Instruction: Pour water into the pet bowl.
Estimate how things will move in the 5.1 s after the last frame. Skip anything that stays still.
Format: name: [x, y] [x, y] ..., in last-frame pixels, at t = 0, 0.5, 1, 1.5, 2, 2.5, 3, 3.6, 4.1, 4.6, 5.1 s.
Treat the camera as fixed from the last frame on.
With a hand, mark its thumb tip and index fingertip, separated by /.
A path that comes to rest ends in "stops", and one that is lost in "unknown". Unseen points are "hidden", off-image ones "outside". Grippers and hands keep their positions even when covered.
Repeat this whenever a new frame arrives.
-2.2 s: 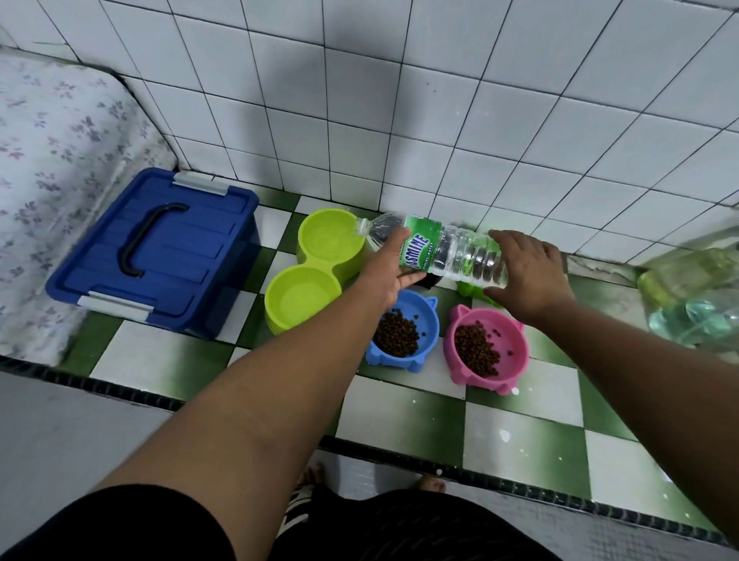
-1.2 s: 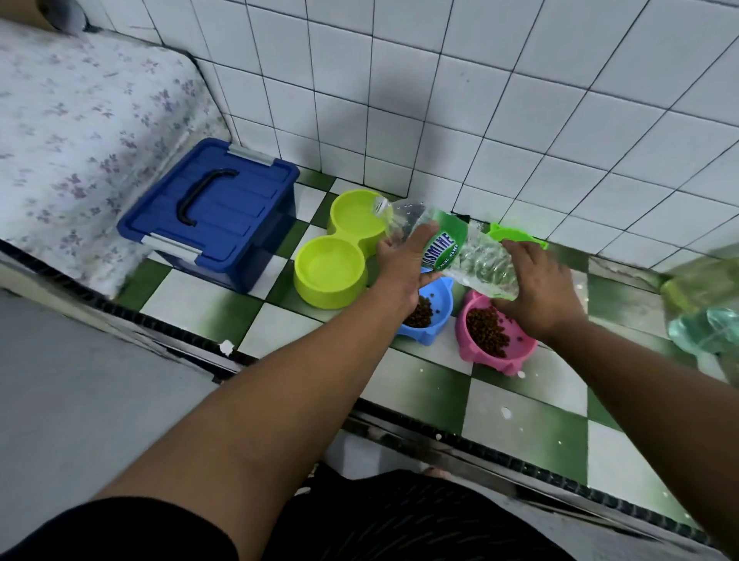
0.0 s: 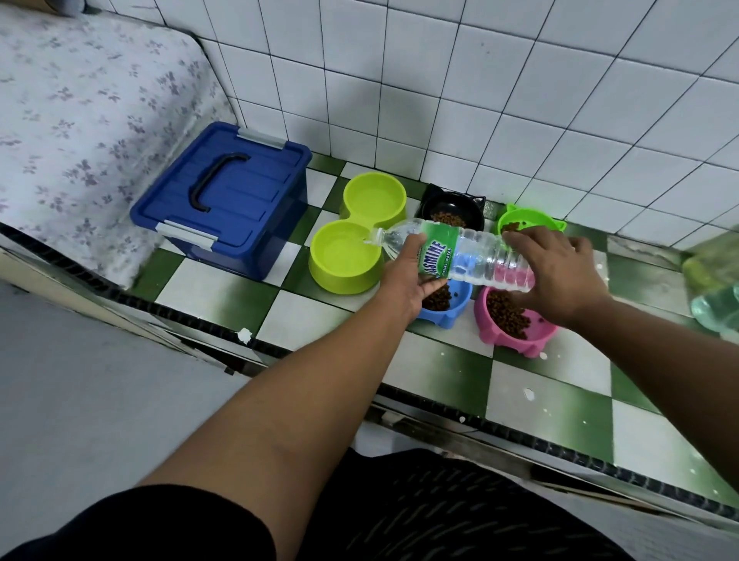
clear water bottle with green label: [462, 253] [460, 253] [463, 255] [451, 240] [490, 193] [635, 191] outside outside outside outside outside
left hand: [428, 241]/[428, 251] [430, 242]/[429, 252] [432, 244]/[430, 252] [428, 217]/[408, 232] [493, 178]/[447, 170] [648, 220]/[592, 150] outside outside outside outside outside
right hand: [510, 297]/[509, 233] [509, 297]/[509, 232] [511, 301]/[510, 235] [492, 294]/[505, 229] [491, 277]/[539, 216] [561, 281]/[624, 240] [675, 336]/outside outside outside outside [691, 454]/[695, 432]

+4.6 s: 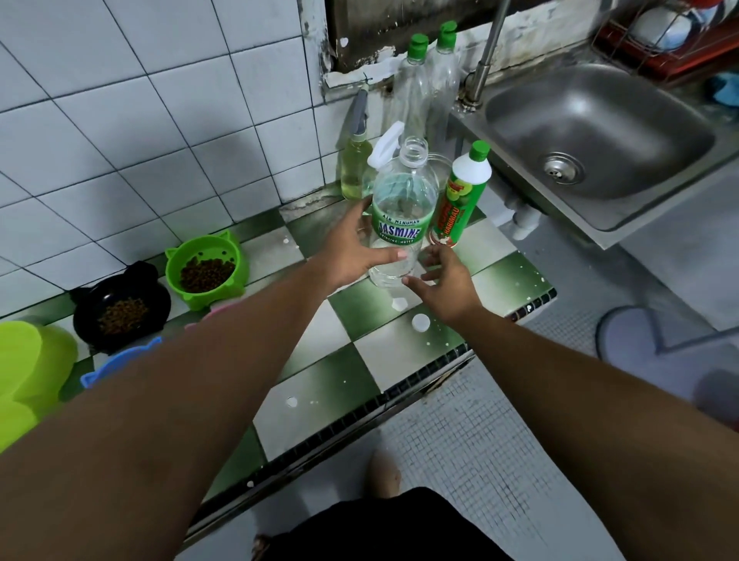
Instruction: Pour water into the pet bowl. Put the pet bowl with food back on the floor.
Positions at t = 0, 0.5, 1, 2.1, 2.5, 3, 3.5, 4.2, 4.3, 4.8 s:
clear water bottle with green label: [402, 217] [402, 219] [400, 216] [401, 218] [395, 216] [393, 213] [394, 210] [417, 208] stops
white bottle cap: [421, 323] [421, 321] [446, 263] [417, 146] [410, 147] [409, 148] [410, 145] [420, 147] stops
left hand: [404, 257]/[375, 202] [403, 260]/[381, 216] [418, 248]/[382, 202] [424, 225]/[390, 181] [421, 226]/[388, 182] [423, 226]/[390, 183] [421, 229]/[388, 184] [327, 237]/[315, 228] [300, 243]/[288, 234] [210, 275]/[202, 269]
right hand: [405, 278]/[426, 254] [418, 334]/[414, 314] [439, 271]/[444, 258] [391, 161]/[422, 146] [408, 156]/[421, 152] [405, 156]/[416, 147] [402, 153]/[427, 149] [308, 211]/[307, 184] [288, 225]/[284, 199] [223, 266]/[215, 242]

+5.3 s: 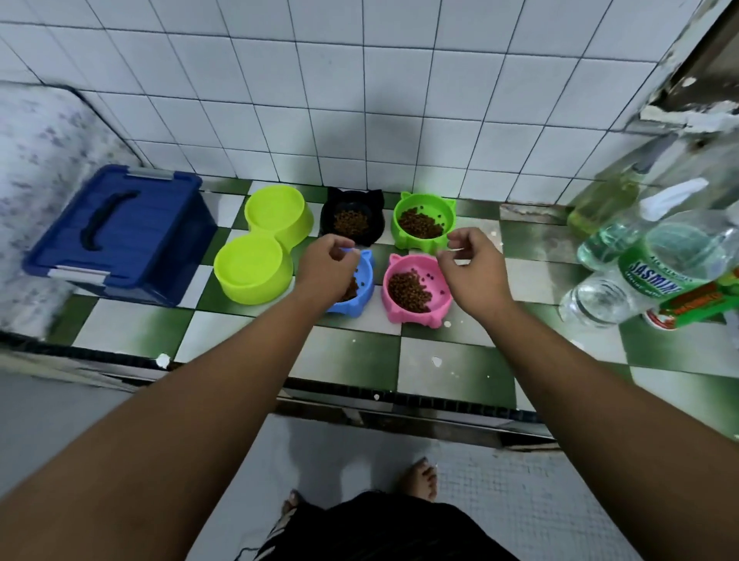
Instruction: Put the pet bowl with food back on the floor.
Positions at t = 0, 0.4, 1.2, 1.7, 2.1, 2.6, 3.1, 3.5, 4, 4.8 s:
blue cat-ear pet bowl: [353, 283] [353, 283] [340, 286] [352, 286] [346, 287] [329, 261] [226, 257] [33, 269] outside outside
pink cat-ear pet bowl: [416, 289] [416, 289] [432, 293] [434, 295] [433, 295] [430, 253] [340, 226] [173, 226] outside outside
left hand: [355, 251]/[353, 247] [313, 285]/[295, 281] [309, 277]/[300, 278] [324, 272]/[313, 262] [317, 274]/[316, 261] [291, 250]/[291, 238] [178, 250]/[183, 234] outside outside outside
right hand: [442, 250]/[449, 240] [432, 291]/[453, 285] [459, 305]/[465, 303] [460, 304]/[468, 291] [456, 298]/[465, 280] [459, 261]/[472, 239] [369, 229]/[371, 199] [200, 226]/[179, 196] outside outside

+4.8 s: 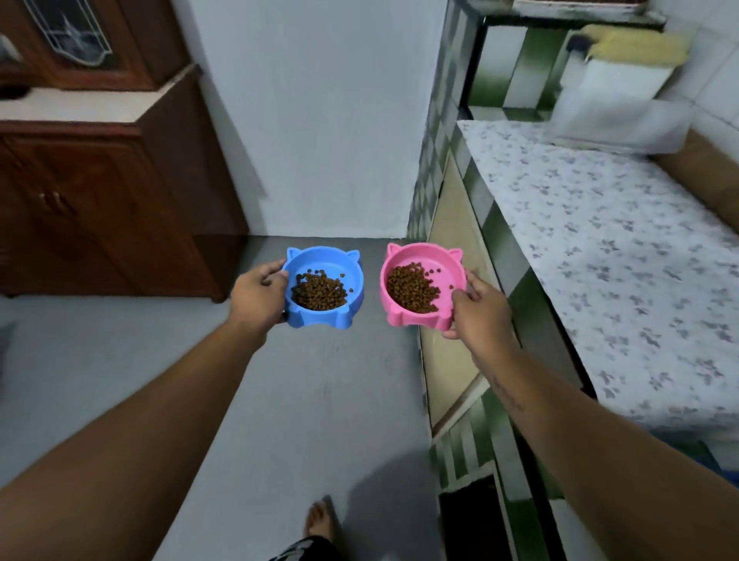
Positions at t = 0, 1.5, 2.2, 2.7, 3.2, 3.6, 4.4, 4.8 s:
blue cat-ear pet bowl: [322, 286] [322, 157] [332, 228] [335, 246] stops
pink cat-ear pet bowl: [421, 285] [366, 165] [363, 232] [362, 248] stops
left hand: [282, 270]/[289, 261] [306, 162]/[309, 157] [320, 230]/[321, 229] [324, 246]/[324, 246] [324, 248]/[323, 249] [324, 244]/[320, 243] [324, 160]/[322, 157] [326, 77]/[323, 74]
right hand: [453, 293]/[462, 271] [379, 172]/[384, 166] [371, 235]/[374, 230] [371, 251]/[374, 245] [370, 253]/[372, 248] [371, 251]/[374, 249] [359, 158]/[361, 154] [362, 72]/[366, 67]

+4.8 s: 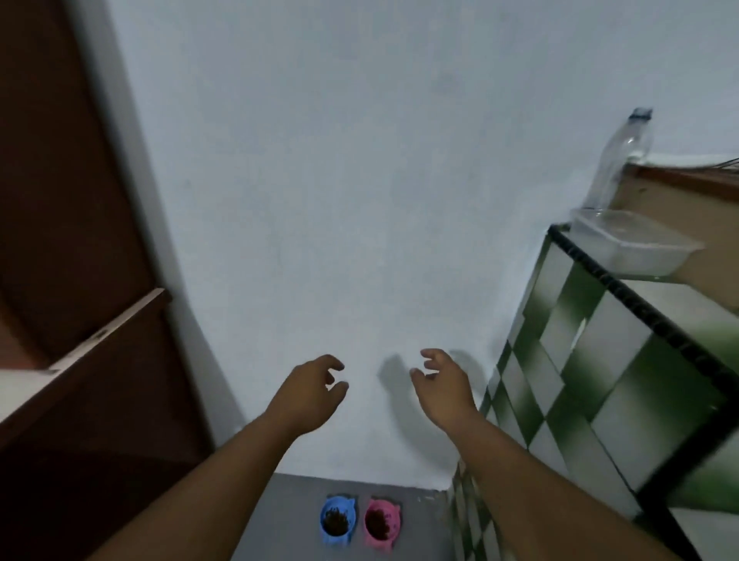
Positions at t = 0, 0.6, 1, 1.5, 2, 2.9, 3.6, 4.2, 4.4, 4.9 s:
left hand: [345, 382]/[341, 367] outside/[501, 555] unknown
right hand: [414, 370]/[420, 353] outside unknown

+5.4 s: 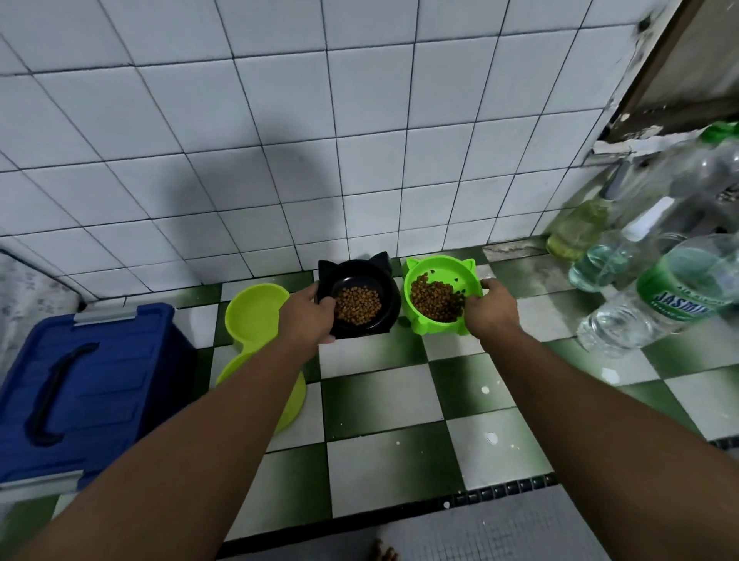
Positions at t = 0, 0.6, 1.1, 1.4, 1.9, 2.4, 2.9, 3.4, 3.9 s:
black cat-ear pet bowl: [359, 297] [190, 352] outside hidden hidden hidden outside outside outside
green cat-ear pet bowl: [441, 295] [312, 317] outside outside hidden outside outside outside outside
left hand: [326, 299]/[322, 283] [111, 376]/[128, 349] outside unknown
right hand: [475, 300]/[477, 286] [353, 318]/[355, 301] outside outside outside outside outside outside outside

